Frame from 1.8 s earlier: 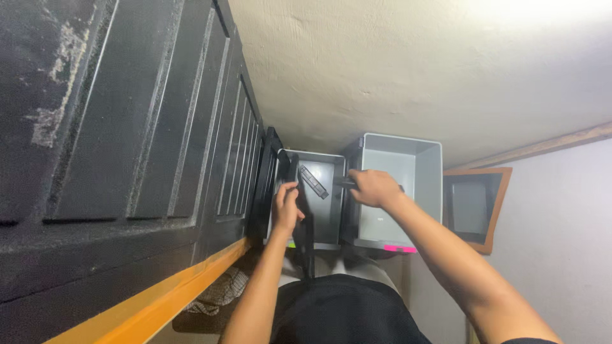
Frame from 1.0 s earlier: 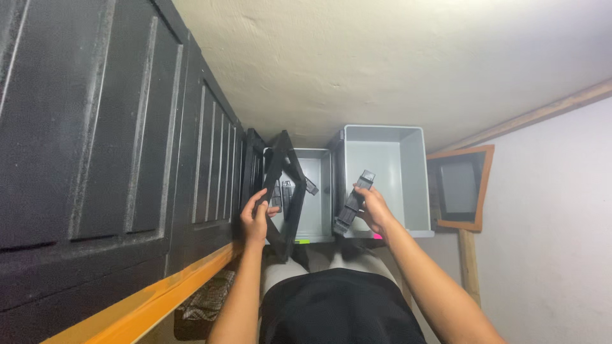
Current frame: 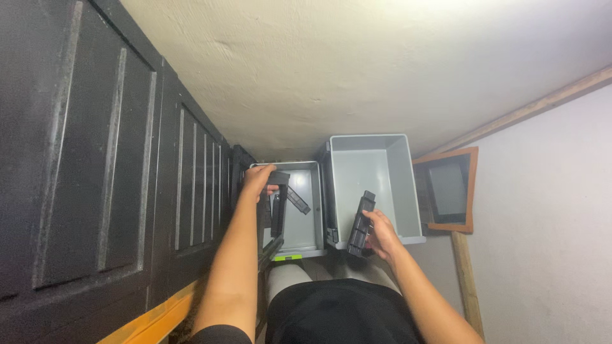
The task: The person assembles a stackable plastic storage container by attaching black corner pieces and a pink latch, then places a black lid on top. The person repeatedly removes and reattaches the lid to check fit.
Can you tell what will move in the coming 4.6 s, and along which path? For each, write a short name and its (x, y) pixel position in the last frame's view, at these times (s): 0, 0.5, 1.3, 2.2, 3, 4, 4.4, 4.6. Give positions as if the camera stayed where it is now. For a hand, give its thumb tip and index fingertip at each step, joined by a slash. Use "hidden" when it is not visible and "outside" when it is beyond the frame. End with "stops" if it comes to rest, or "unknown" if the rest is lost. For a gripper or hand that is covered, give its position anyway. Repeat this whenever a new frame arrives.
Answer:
grey plastic drawer with pink latch: (373, 189) (373, 189) (373, 189) (376, 192) (383, 195) (390, 202) (382, 206) (381, 213)
black rectangular plastic frame: (268, 215) (267, 209) (258, 219) (253, 221) stops
black plastic corner post: (361, 224) (349, 217) (333, 228) hidden hidden (316, 237) stops
left hand: (274, 167)/(273, 167) (264, 170)/(241, 156) (289, 228)/(270, 217) (356, 233)/(339, 219) (355, 239)/(346, 222) (369, 242)/(362, 228) (365, 253)/(358, 238) (363, 259)/(358, 247)
right hand: (365, 213)/(362, 213) (356, 210)/(352, 202) (343, 213)/(338, 211) (416, 227)/(429, 214) (428, 236)/(425, 220) (430, 238)/(431, 226) (433, 242)/(430, 232) (426, 250)/(429, 246)

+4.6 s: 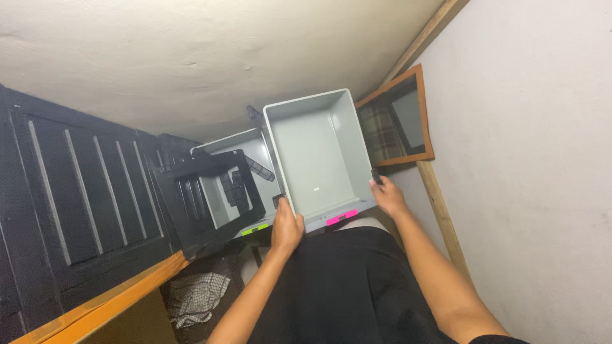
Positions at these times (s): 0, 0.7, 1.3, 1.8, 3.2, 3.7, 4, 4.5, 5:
grey plastic drawer with pink latch: (318, 160) (315, 187) (294, 216) (253, 256) (318, 229) (310, 262) (295, 226) (223, 242) (281, 215)
left hand: (296, 213)/(289, 203) (292, 240)/(284, 231) (241, 264)/(247, 246) (237, 335)/(186, 279) (242, 297)/(225, 260) (202, 252)/(193, 226) (190, 255)/(182, 223) (158, 305)/(170, 251) (243, 279)/(232, 230)
right hand: (371, 183)/(378, 178) (373, 220)/(372, 210) (381, 269)/(382, 251) (325, 252)/(324, 242) (321, 257)/(311, 241) (315, 255)/(307, 237) (311, 257)/(303, 239) (301, 257)/(310, 234) (351, 239)/(359, 217)

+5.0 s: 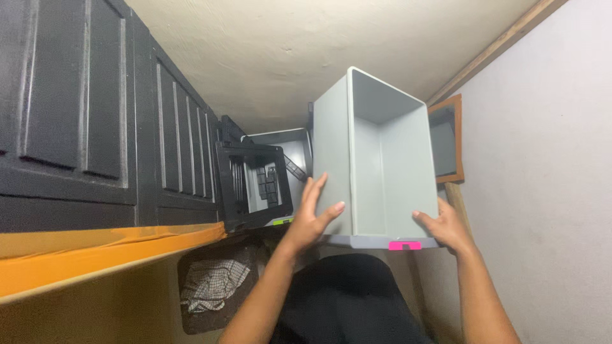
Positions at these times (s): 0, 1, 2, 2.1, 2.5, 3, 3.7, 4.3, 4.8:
grey plastic drawer with pink latch: (375, 164) (378, 139) (377, 137) (378, 136) (375, 138) (371, 142) stops
left hand: (341, 206)/(323, 173) (346, 182)/(337, 163) (349, 178)/(328, 169) (350, 179)/(329, 173) (350, 181)/(335, 179) (344, 183)/(330, 182) (345, 182)/(330, 178) (344, 182)/(331, 178) (343, 188)/(333, 178)
right hand: (414, 212)/(420, 197) (419, 158)/(427, 153) (420, 161)/(420, 157) (421, 158)/(420, 155) (415, 160)/(415, 156) (416, 176)/(423, 169) (417, 178)/(418, 174) (417, 171)/(422, 176) (418, 173)/(425, 168)

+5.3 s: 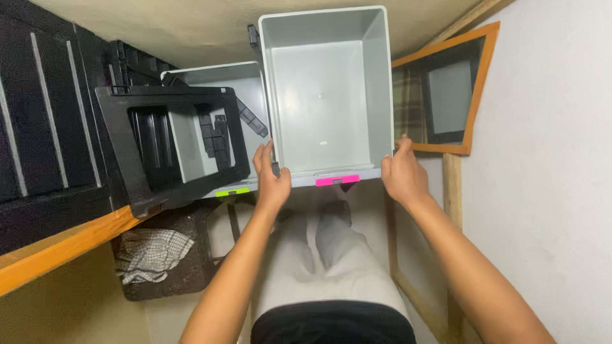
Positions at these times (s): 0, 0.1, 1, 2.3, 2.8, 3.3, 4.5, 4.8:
grey plastic drawer with pink latch: (327, 97) (329, 96) (331, 166) (335, 177) (336, 179) (332, 176) stops
left hand: (283, 169)/(272, 142) (283, 169)/(271, 136) (308, 194)/(297, 190) (311, 199)/(300, 194) (309, 202)/(297, 198) (304, 199)/(291, 195) (336, 202)/(333, 199) (335, 202)/(334, 199)
right hand: (389, 159)/(403, 142) (388, 153)/(399, 128) (365, 195)/(381, 180) (374, 198)/(385, 189) (370, 201)/(378, 188) (349, 196)/(362, 190) (338, 195)/(342, 193) (339, 196)/(342, 193)

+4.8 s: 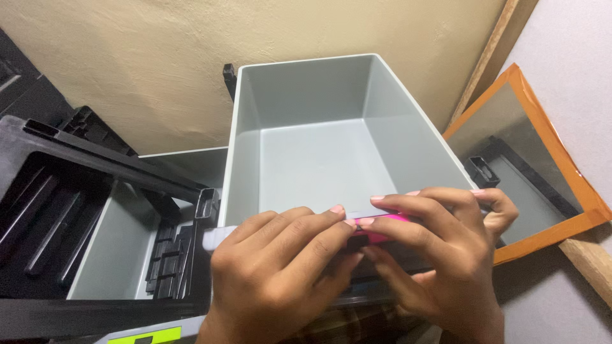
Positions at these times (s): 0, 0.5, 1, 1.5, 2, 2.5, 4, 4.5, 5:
grey plastic drawer with pink latch: (335, 161) (331, 159) (337, 162) (337, 159) (339, 160) (343, 158) (348, 149) (347, 149) (356, 152)
left hand: (352, 247)/(346, 225) (340, 239)/(345, 220) (335, 232)/(336, 221) (328, 244)/(338, 223) (336, 248)/(325, 217) (336, 249)/(317, 227) (333, 119)/(319, 102) (255, 102)/(227, 69) (260, 110)/(255, 76)
right hand: (363, 246)/(368, 225) (367, 244)/(377, 224) (381, 228)/(382, 219) (388, 223)/(382, 220) (372, 250)/(389, 217) (378, 239)/(376, 201) (346, 148)/(344, 104) (391, 88)/(388, 56) (403, 99)/(383, 75)

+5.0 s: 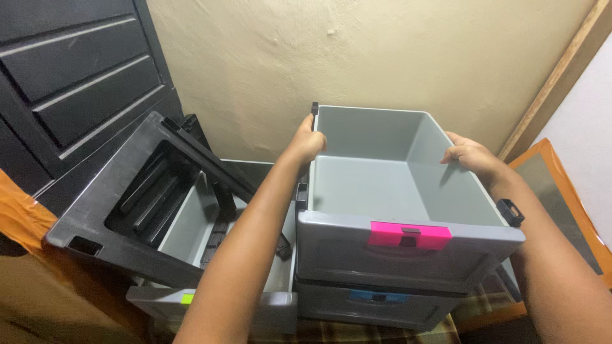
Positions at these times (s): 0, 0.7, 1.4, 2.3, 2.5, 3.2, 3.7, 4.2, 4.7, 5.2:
grey plastic drawer with pink latch: (392, 196) (405, 188) (392, 194) (395, 186) (401, 194) (401, 194) (393, 193) (390, 184) (389, 201) (385, 198)
black plastic corner post: (282, 247) (282, 247) (281, 234) (370, 106) (420, 118) (591, 110) (579, 130) (558, 125) (511, 121) (524, 116)
left hand: (319, 144)/(319, 117) (269, 247)/(273, 232) (279, 241)/(285, 223) (282, 85)/(307, 105) (346, 79)/(355, 104) (475, 116)/(466, 135) (481, 138)/(462, 125) (485, 133)/(461, 120) (481, 142)/(457, 120) (482, 141)/(445, 131)
right hand: (442, 158)/(426, 136) (445, 153)/(432, 137) (445, 158)/(429, 137) (447, 146)/(447, 125) (441, 139)/(456, 87) (569, 102)/(578, 81) (545, 129)/(588, 111) (483, 132)/(514, 103) (458, 138)/(479, 106) (469, 134)/(494, 103)

